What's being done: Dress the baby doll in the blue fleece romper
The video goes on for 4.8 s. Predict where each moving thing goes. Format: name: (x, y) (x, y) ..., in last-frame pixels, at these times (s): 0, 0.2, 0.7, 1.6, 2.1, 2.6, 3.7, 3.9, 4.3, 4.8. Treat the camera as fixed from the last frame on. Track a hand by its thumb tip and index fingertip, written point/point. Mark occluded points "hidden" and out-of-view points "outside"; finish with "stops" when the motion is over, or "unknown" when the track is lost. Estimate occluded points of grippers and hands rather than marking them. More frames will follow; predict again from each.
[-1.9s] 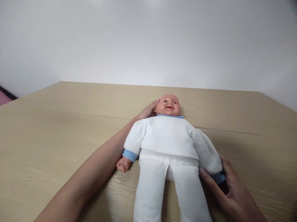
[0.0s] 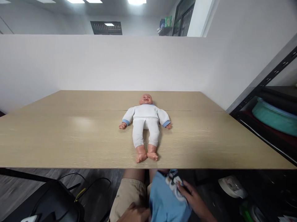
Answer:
blue fleece romper: (169, 199) (163, 194) (164, 142) (152, 113) (149, 118) (149, 117) (150, 111) (150, 112) (148, 115) (147, 141)
right hand: (178, 182)/(178, 184) (173, 212)/(168, 204) (167, 122)/(167, 119) (163, 107)/(160, 108) (158, 121)/(150, 113) (157, 119)/(156, 119) (157, 116)/(154, 115) (155, 114)/(150, 118) (150, 119)/(148, 114) (148, 142)/(146, 137)

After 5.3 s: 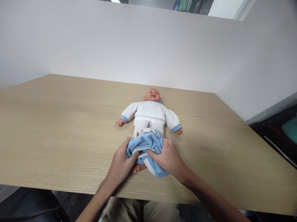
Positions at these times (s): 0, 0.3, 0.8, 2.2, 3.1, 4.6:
blue fleece romper: (147, 149) (145, 160) (140, 165) (152, 151) (158, 152) (160, 150)
left hand: (139, 148)/(138, 147) (136, 162)/(135, 157) (134, 169)/(136, 164) (130, 146)/(132, 128) (152, 148)/(160, 139) (146, 152)/(156, 147)
right hand: (151, 149)/(150, 145) (148, 159)/(149, 160) (142, 166)/(143, 153) (162, 143)/(161, 136) (168, 143)/(161, 140) (169, 137)/(160, 137)

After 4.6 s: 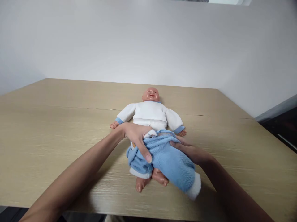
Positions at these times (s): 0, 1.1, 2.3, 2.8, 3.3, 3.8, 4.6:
blue fleece romper: (161, 158) (161, 157) (159, 173) (165, 181) (165, 177) (164, 177) (157, 158)
left hand: (144, 162)/(156, 155) (147, 164)/(157, 155) (157, 171)/(169, 154) (156, 180)/(159, 156) (160, 172)/(158, 161) (154, 176)/(160, 162) (150, 164)/(158, 150)
right hand: (170, 143)/(160, 142) (183, 161)/(167, 154) (156, 182)/(162, 161) (172, 188)/(173, 183) (175, 183)/(174, 177) (171, 186)/(173, 176) (171, 166)/(170, 155)

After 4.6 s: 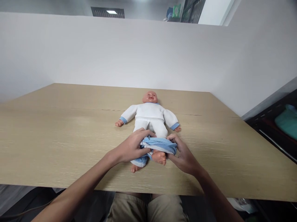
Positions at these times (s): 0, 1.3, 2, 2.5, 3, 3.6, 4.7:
baby doll in white top: (150, 120) (150, 120) (150, 120) (150, 120) (150, 120) (150, 120) (146, 126)
blue fleece romper: (155, 147) (150, 147) (148, 138) (147, 137) (148, 137) (146, 138) (146, 136)
left hand: (150, 151)/(156, 140) (137, 137)/(139, 135) (137, 121)/(136, 125) (140, 116)/(140, 118) (136, 120)/(139, 122) (134, 123)/(136, 125) (134, 119)/(137, 118)

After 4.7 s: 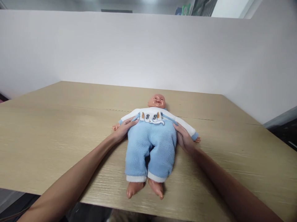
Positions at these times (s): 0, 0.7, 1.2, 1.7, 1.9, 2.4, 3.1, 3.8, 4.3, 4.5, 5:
left hand: (139, 122)/(142, 120) (138, 121)/(140, 118) (139, 117)/(142, 116) (139, 118)/(139, 120) (140, 121)/(137, 125) (140, 117)/(145, 118) (140, 119)/(144, 119) (141, 119)/(144, 119) (142, 120)/(145, 119) (140, 120)/(142, 123) (137, 116)/(139, 119)
right hand: (174, 124)/(171, 124) (170, 127)/(172, 133) (173, 121)/(171, 118) (173, 123)/(172, 126) (172, 126)/(173, 130) (172, 124)/(169, 121) (172, 123)/(169, 119) (173, 123)/(171, 119) (173, 125)/(171, 120) (176, 123)/(173, 121) (175, 118)/(173, 123)

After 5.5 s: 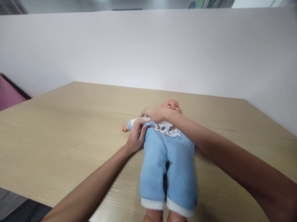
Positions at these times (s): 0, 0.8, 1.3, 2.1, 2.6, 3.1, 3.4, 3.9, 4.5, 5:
left hand: (146, 126)/(148, 125) (143, 135)/(146, 131) (141, 120)/(143, 122) (153, 114)/(151, 116) unknown
right hand: (146, 123)/(142, 121) (155, 119)/(147, 115) (156, 125)/(159, 125) (168, 119)/(168, 118) (170, 119)/(169, 117) (170, 118)/(169, 116) (170, 118)/(173, 117) (170, 122)/(173, 122) stops

